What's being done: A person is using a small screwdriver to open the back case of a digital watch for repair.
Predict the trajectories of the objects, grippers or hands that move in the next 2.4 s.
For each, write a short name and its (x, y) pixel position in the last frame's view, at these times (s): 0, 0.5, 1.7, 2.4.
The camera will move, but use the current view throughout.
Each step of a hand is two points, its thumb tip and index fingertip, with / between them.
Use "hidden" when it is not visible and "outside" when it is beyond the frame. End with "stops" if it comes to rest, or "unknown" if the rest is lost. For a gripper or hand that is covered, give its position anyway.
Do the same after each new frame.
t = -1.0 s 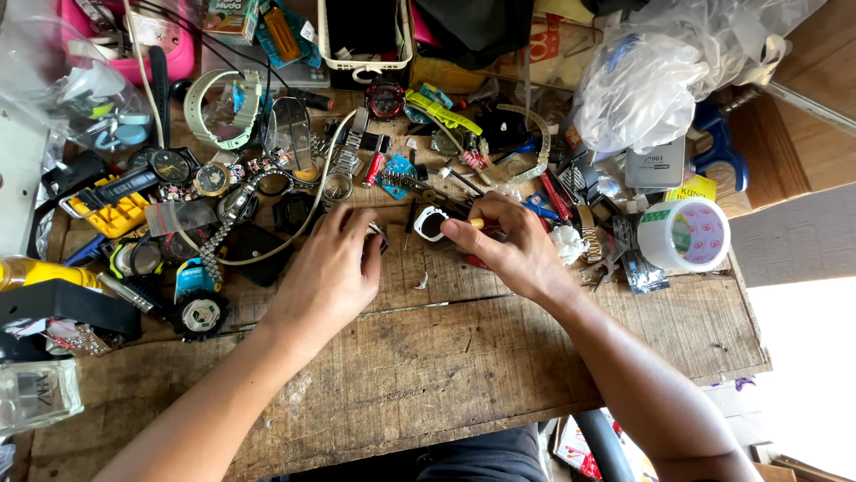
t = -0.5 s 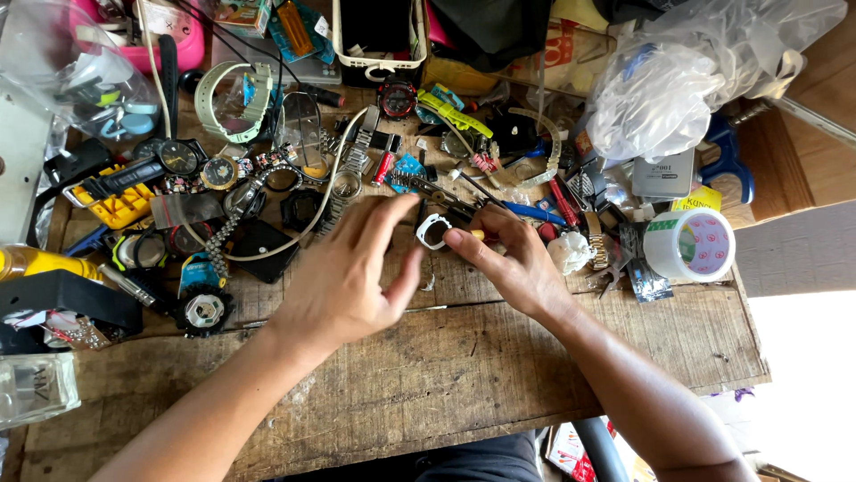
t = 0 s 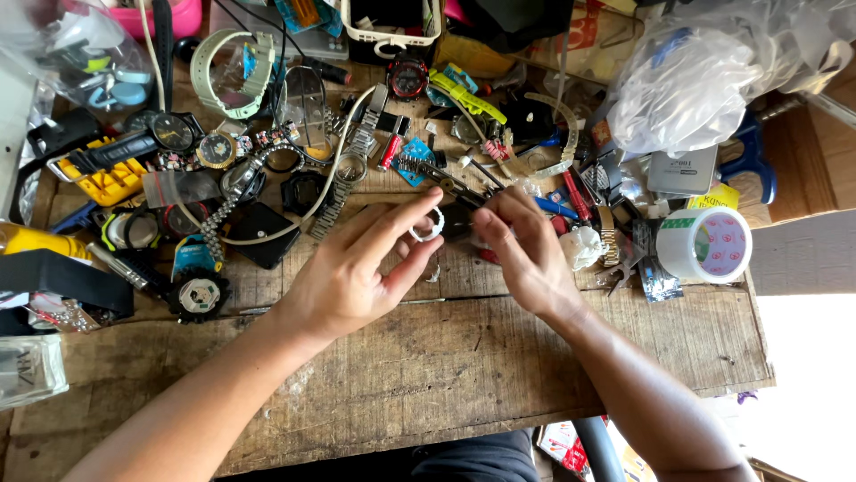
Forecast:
right hand: (482, 214)/(476, 241) (480, 217)/(492, 232) stops

